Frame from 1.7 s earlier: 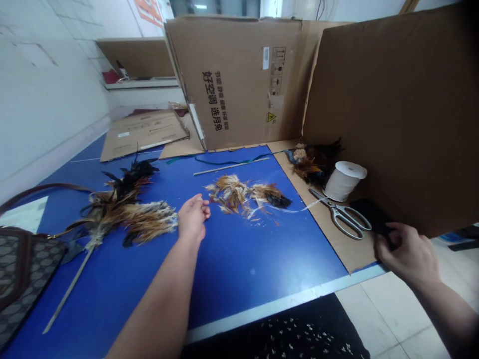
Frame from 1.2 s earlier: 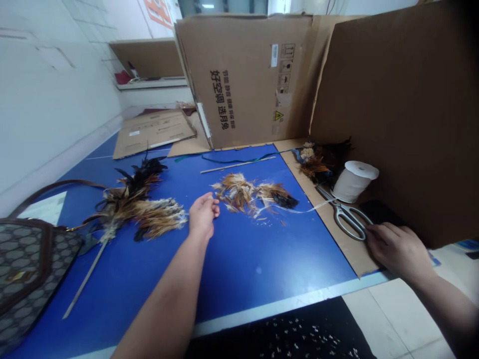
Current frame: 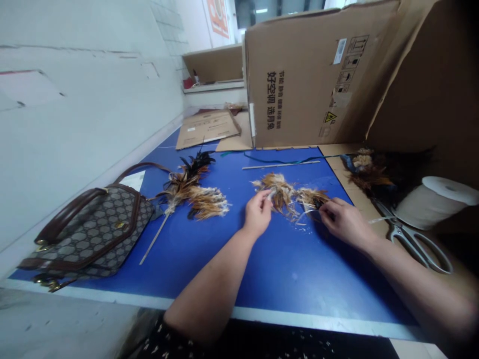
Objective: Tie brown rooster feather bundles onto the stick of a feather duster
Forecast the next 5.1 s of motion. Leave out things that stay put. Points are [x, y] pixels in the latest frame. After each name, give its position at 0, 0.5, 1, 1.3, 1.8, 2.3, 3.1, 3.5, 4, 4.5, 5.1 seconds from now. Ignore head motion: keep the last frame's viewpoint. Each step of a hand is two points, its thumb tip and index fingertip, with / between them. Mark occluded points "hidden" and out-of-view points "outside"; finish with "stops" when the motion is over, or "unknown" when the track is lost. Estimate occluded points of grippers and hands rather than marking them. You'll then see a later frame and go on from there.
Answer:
small brown rooster feather bundle: hidden hidden hidden hidden [305, 209] [297, 209] [296, 229] [302, 227] [301, 224] [302, 241] [297, 244]
white binding string: [371, 221] [347, 189] [358, 210] stops
left hand: [273, 199]/[271, 192] [273, 199]/[273, 193] [282, 206]/[286, 197] [291, 212]/[294, 203] [303, 211]/[299, 206] [282, 198]/[282, 201] [290, 206]/[291, 210] [297, 210]/[298, 210] [299, 212]/[300, 215] [307, 220]/[304, 230] [308, 222]/[301, 234]
right hand: [322, 211]/[322, 214] [345, 190]/[347, 181] [315, 207]/[314, 209] [319, 206]/[318, 209] [316, 209]/[315, 211] [314, 211]/[310, 210] [307, 208]/[307, 211] [305, 213]/[305, 217] [301, 221]/[300, 224] [304, 217]/[303, 219] [306, 218]/[301, 213]

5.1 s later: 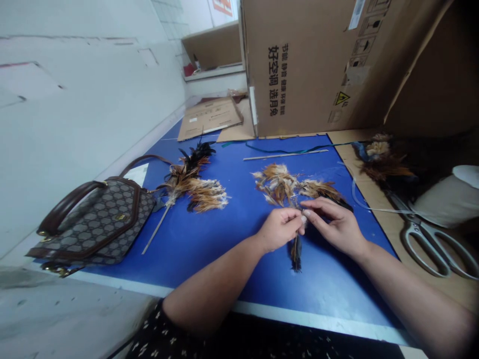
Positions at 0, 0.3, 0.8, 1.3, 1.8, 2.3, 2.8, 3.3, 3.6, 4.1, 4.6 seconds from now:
small brown rooster feather bundle: [297, 240] [297, 243] [293, 229] [295, 229] [296, 230] [298, 229] [309, 229] [308, 221] [307, 220] [304, 214] [303, 217]
bunch of black-tipped brown feathers: [324, 190] [324, 190] [319, 193] [332, 199] [325, 200] [326, 199] [336, 194] stops
left hand: [310, 217]/[302, 230] [309, 215]/[308, 226] [292, 201]/[294, 207] [290, 199]/[292, 205] [292, 200]/[293, 205] [294, 201]/[295, 207] [305, 207]/[306, 207] [303, 205]/[304, 212] [303, 204]/[303, 211] [302, 203]/[301, 211] [303, 206]/[305, 217]
right hand: [307, 213]/[302, 208] [314, 211]/[304, 207] [328, 200]/[324, 196] [346, 200]/[349, 204] [324, 202]/[321, 199] [331, 196]/[330, 195] [325, 198]/[323, 198] [310, 207]/[308, 206] stops

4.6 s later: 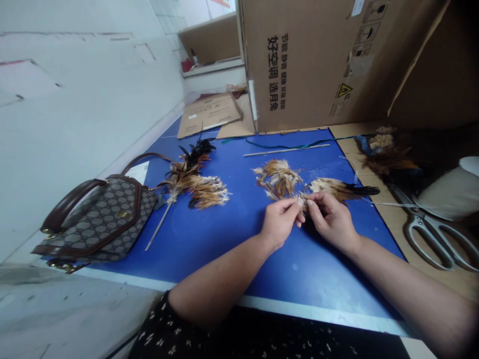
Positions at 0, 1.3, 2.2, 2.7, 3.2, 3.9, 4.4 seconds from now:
small brown rooster feather bundle: [305, 211] [300, 209] [307, 246] [301, 236] [299, 225] [296, 227] [299, 224]
left hand: [304, 201]/[306, 211] [293, 194]/[298, 197] [316, 220]/[311, 235] [305, 210]/[308, 216] [298, 202]/[300, 205] [296, 198]/[296, 204] [301, 200]/[301, 202]
right hand: [308, 204]/[308, 201] [308, 211]/[307, 212] [313, 216]/[304, 210] [321, 201]/[314, 200] [319, 198]/[319, 199] [315, 195]/[313, 196] [321, 196]/[319, 191]

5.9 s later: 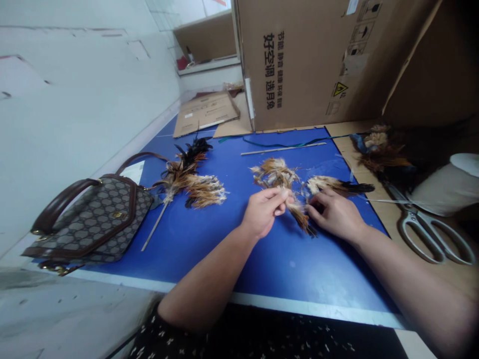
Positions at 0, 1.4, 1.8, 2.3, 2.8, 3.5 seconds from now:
small brown rooster feather bundle: [299, 214] [300, 216] [305, 231] [304, 236] stops
left hand: [292, 193]/[292, 195] [300, 201]/[299, 209] [309, 210]/[305, 221] [310, 214]/[299, 228] [309, 215]/[310, 226] [310, 215]/[309, 225]
right hand: [309, 206]/[312, 206] [306, 219]/[304, 218] [308, 209]/[307, 212] [306, 210]/[305, 213] [305, 208]/[305, 211] [308, 208]/[301, 205]

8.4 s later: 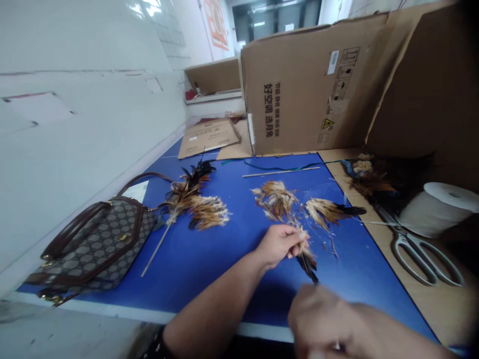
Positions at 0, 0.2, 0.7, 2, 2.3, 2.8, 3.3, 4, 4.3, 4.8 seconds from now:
small brown rooster feather bundle: [305, 257] [305, 259] [304, 256] [306, 259] [306, 258] [306, 257] [307, 258] [303, 269] [302, 262] [302, 267]
left hand: [309, 234]/[307, 244] [308, 233]/[304, 245] [307, 232]/[303, 244] [306, 237]/[305, 245] [307, 234]/[305, 243] [307, 235]/[304, 244] [307, 236]/[306, 244] [315, 242]/[313, 252] [308, 235]/[309, 242] [313, 243]/[313, 250]

